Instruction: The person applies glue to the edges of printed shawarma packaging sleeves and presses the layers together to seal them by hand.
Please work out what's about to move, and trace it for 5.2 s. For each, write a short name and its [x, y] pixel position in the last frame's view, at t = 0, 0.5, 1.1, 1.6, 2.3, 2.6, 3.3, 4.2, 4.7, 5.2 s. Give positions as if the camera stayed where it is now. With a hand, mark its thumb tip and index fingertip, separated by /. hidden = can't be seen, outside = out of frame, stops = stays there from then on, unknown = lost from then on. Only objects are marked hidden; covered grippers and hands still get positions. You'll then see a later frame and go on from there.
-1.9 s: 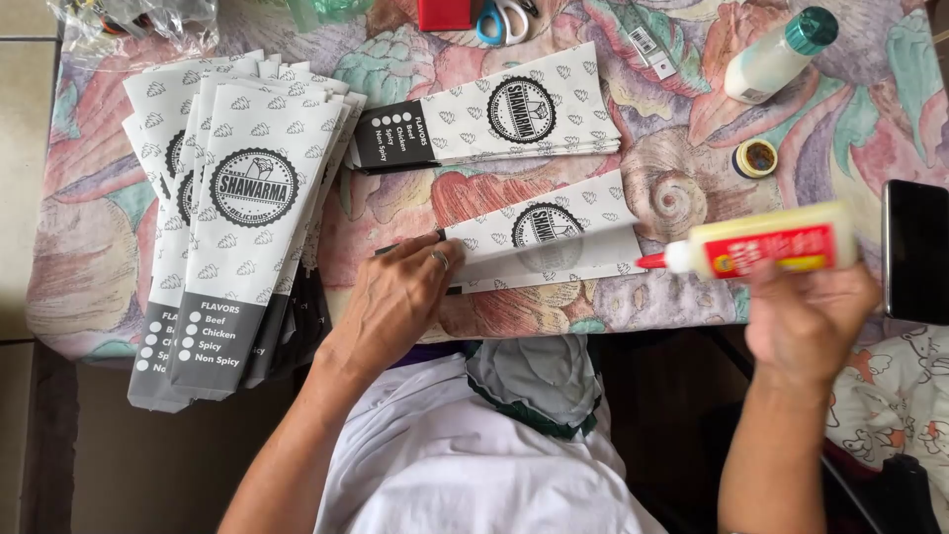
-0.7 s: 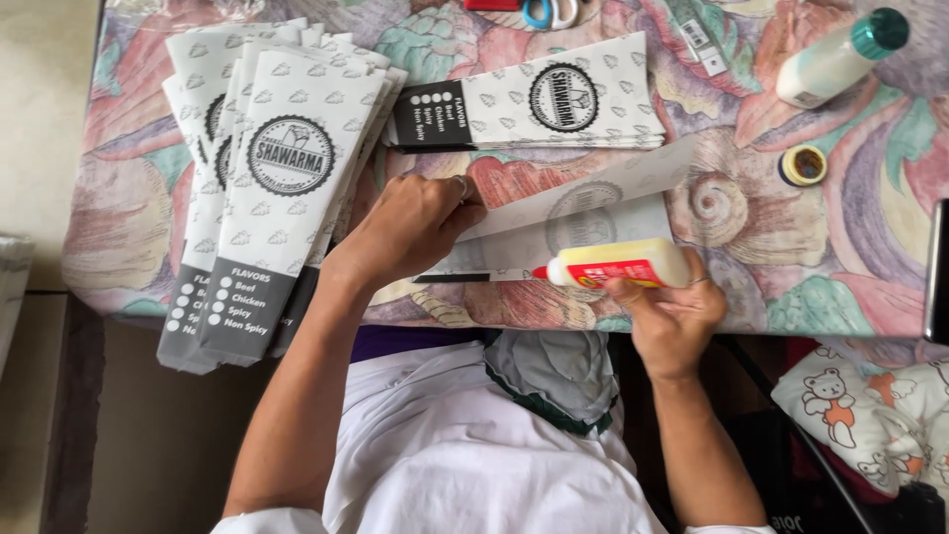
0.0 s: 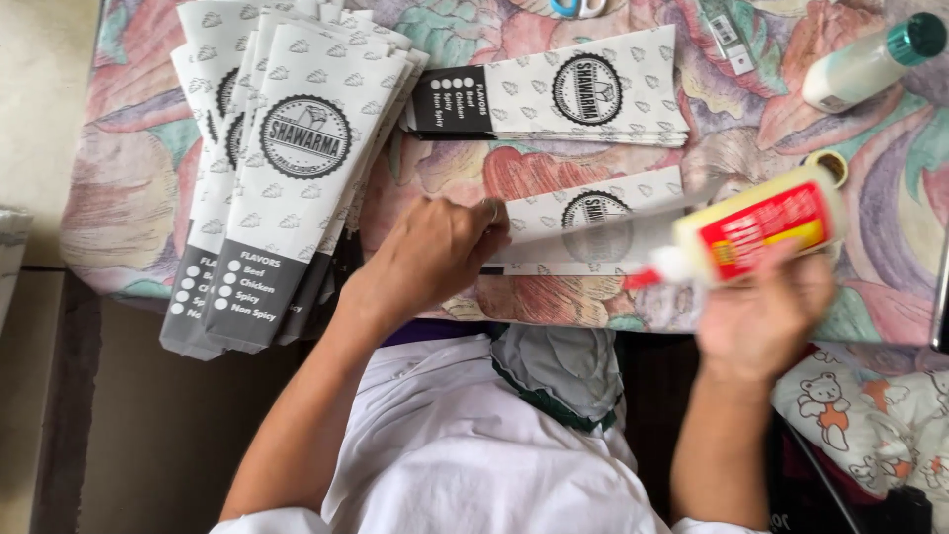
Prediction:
white glue bottle with red nozzle: [746, 231] [780, 233] stops
left hand: [500, 227]/[486, 230] [456, 277]/[469, 263] [446, 275]/[461, 268] [457, 278]/[466, 273] [447, 267]/[463, 256] [459, 269]/[471, 253] [505, 312]/[512, 265] [557, 226]/[557, 234] [428, 228]/[410, 204] [541, 264]/[522, 188]
right hand: [776, 248]/[785, 205] [704, 250]/[700, 245] [668, 268]/[662, 269] [672, 266]/[663, 276] [662, 268]/[657, 276] [660, 271]/[653, 277] [562, 255]/[558, 243] [588, 286]/[616, 186] [591, 281]/[614, 185] [610, 274]/[653, 175]

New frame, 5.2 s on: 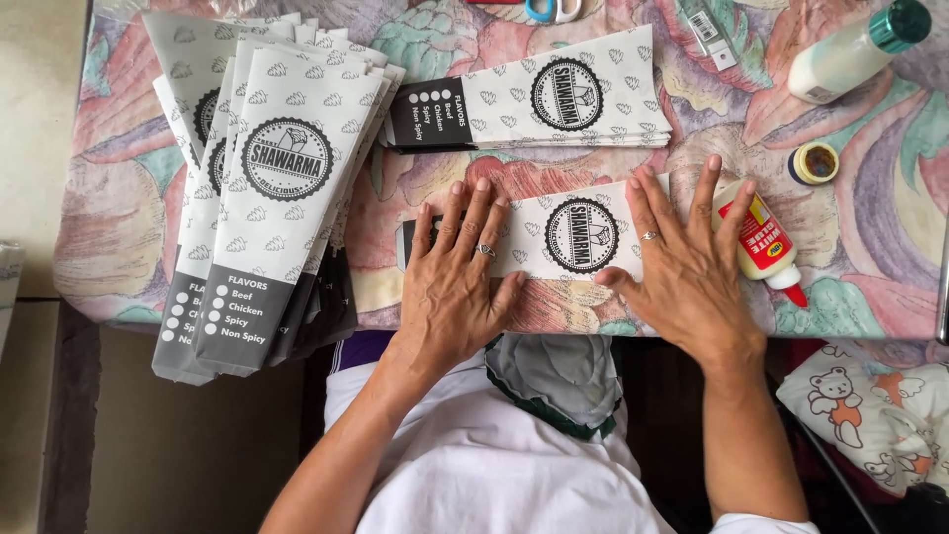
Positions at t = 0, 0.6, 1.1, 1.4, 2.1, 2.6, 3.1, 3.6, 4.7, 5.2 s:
printed shawarma sleeve: [546, 234] [547, 238] [552, 234] [528, 288] [288, 172] [292, 170] [285, 168] [286, 167] [288, 145] [288, 145]
printed shawarma sleeve: [529, 99] [529, 99] [529, 99] [529, 99] [550, 234] [557, 239] stops
left hand: [526, 273]/[503, 198] [526, 277]/[507, 199] [547, 301]/[546, 233] [513, 322]/[514, 321] [253, 198]/[258, 184] [350, 218]/[256, 179] [340, 198]/[247, 174] [334, 202]/[249, 172] unknown
right hand: [593, 281]/[634, 178] [584, 310]/[629, 184] [697, 324]/[729, 238] [668, 184]/[682, 134] [610, 265]/[584, 241] [756, 242]/[778, 210] [757, 249]/[781, 216] [763, 252]/[802, 214] [755, 258]/[790, 223] [757, 260]/[791, 225]

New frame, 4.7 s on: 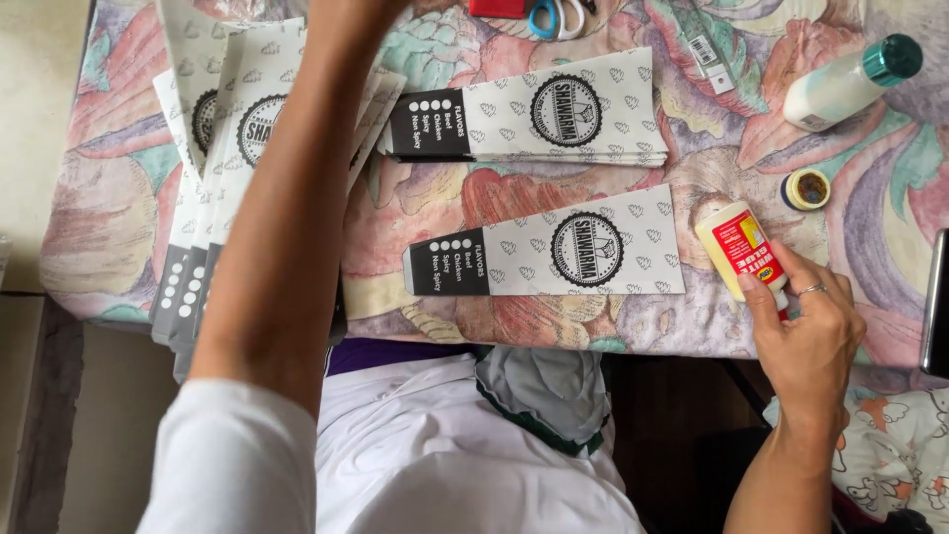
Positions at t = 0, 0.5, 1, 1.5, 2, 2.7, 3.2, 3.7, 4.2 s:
white glue bottle with red nozzle: [744, 255] [744, 253] [742, 249] [744, 248] [747, 256] [837, 300] [721, 287] [788, 291] [654, 283]
pink phone stand: hidden hidden [315, 61] [224, 151] stops
printed shawarma sleeve: [550, 252] [550, 252] [550, 252] [550, 252] [552, 244] [556, 244] [561, 247] [570, 243] [562, 236]
right hand: [745, 276]/[780, 243] [747, 278]/[781, 245] [746, 271]/[780, 240] [749, 266]/[779, 235] [735, 282]/[777, 245] [837, 312]/[868, 276] [703, 290]/[749, 279] [773, 289]/[837, 276] [631, 295]/[681, 280]

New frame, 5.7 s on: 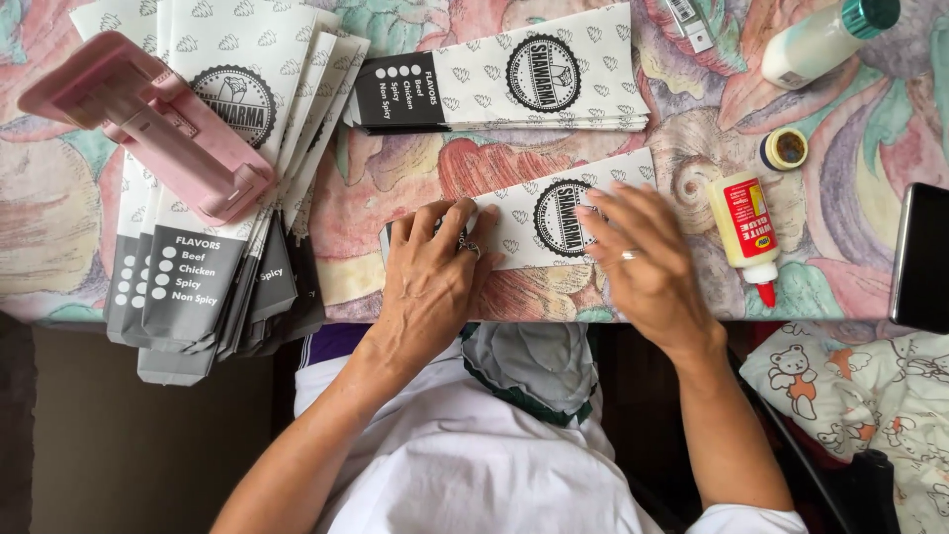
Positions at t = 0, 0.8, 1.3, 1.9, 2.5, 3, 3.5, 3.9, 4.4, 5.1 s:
pink phone stand: [156, 129] [156, 129] [156, 129] [156, 129] [156, 129] [169, 129] [238, 23] [191, 139] stops
printed shawarma sleeve: [531, 224] [532, 221] [532, 224] [531, 225] [507, 303] outside [168, 166] [199, 210] stops
printed shawarma sleeve: [504, 79] [504, 79] [504, 79] [504, 79] [504, 79] [504, 79] [504, 79] [504, 79] [545, 151] [535, 233]
left hand: [493, 252]/[487, 221] [416, 263]/[374, 211] [457, 260]/[431, 205] [515, 314]/[492, 240] [433, 338]/[438, 337] outside [122, 220]/[112, 177] [159, 222]/[123, 185] [281, 219]/[271, 197] [389, 218]/[387, 225]
right hand: [587, 240]/[580, 211] [584, 245]/[595, 170] [583, 250]/[596, 170] [592, 245]/[601, 171] [614, 158]/[622, 111] [185, 221]/[203, 114] [280, 28]/[287, 3] [261, 142]/[258, 115] [574, 176]/[565, 159] [603, 234]/[597, 215]

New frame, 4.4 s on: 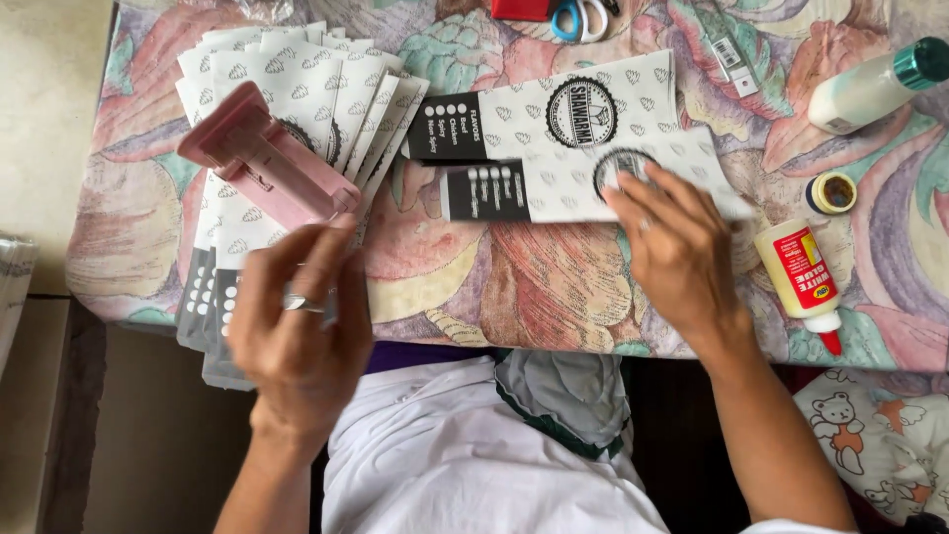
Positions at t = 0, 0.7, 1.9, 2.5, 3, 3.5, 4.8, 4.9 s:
white glue bottle with red nozzle: [801, 274] [801, 274] [801, 274] [801, 274] [878, 279] [820, 318] [571, 300] [539, 300]
printed shawarma sleeve: [589, 184] [577, 264] [573, 264] [576, 264] [580, 261] [590, 259] [585, 247] [585, 244]
left hand: [346, 242]/[342, 223] [436, 242]/[434, 248] [431, 245]/[436, 240] [519, 299]/[517, 284] [499, 296]/[526, 282] [523, 269]/[510, 283] [511, 243]/[496, 249] [511, 236]/[503, 245]
right hand: [616, 209]/[609, 192] [644, 267]/[639, 248] [619, 272]/[617, 239] [700, 263]/[704, 237] [836, 293]/[891, 289] [804, 326]/[858, 314] [546, 313]/[581, 298] [516, 314]/[550, 293]

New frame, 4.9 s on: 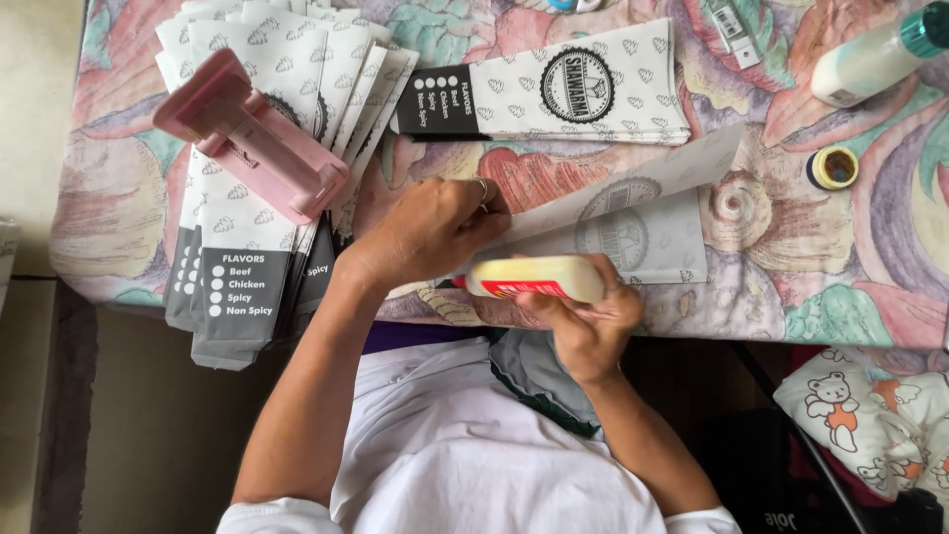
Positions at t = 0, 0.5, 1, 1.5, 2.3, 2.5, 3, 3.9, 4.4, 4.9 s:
white glue bottle with red nozzle: [531, 279] [826, 240] [799, 235] [799, 235] [799, 235] [799, 235] [799, 235] [799, 235] [799, 235] [800, 244]
pink phone stand: [252, 138] [252, 138] [252, 138] [252, 138] [260, 136] [257, 143] [251, 141] [218, 163] [224, 167] [224, 167]
printed shawarma sleeve: [578, 223] [575, 239] [570, 240] [573, 239] [575, 243] [552, 298] [472, 227] [288, 142] stops
printed shawarma sleeve: [540, 89] [540, 89] [540, 89] [540, 89] [540, 89] [540, 89] [540, 89] [533, 92] [569, 236] [573, 233]
left hand: [503, 215]/[495, 225] [517, 265]/[527, 239] [536, 276]/[531, 252] [505, 287]/[476, 219] [322, 187]/[287, 189] [337, 221]/[309, 217] [260, 123]/[202, 139] [256, 177]/[181, 181] [504, 271]/[506, 252] [511, 276]/[512, 260]
right hand: [508, 294]/[542, 273] [844, 225]/[878, 232] [613, 248]/[607, 232] [615, 263]/[654, 184] [545, 368]/[575, 253] [599, 330]/[554, 324] [460, 169]/[477, 182] [530, 155]/[518, 77] [564, 302]/[577, 248] [783, 265]/[830, 219]

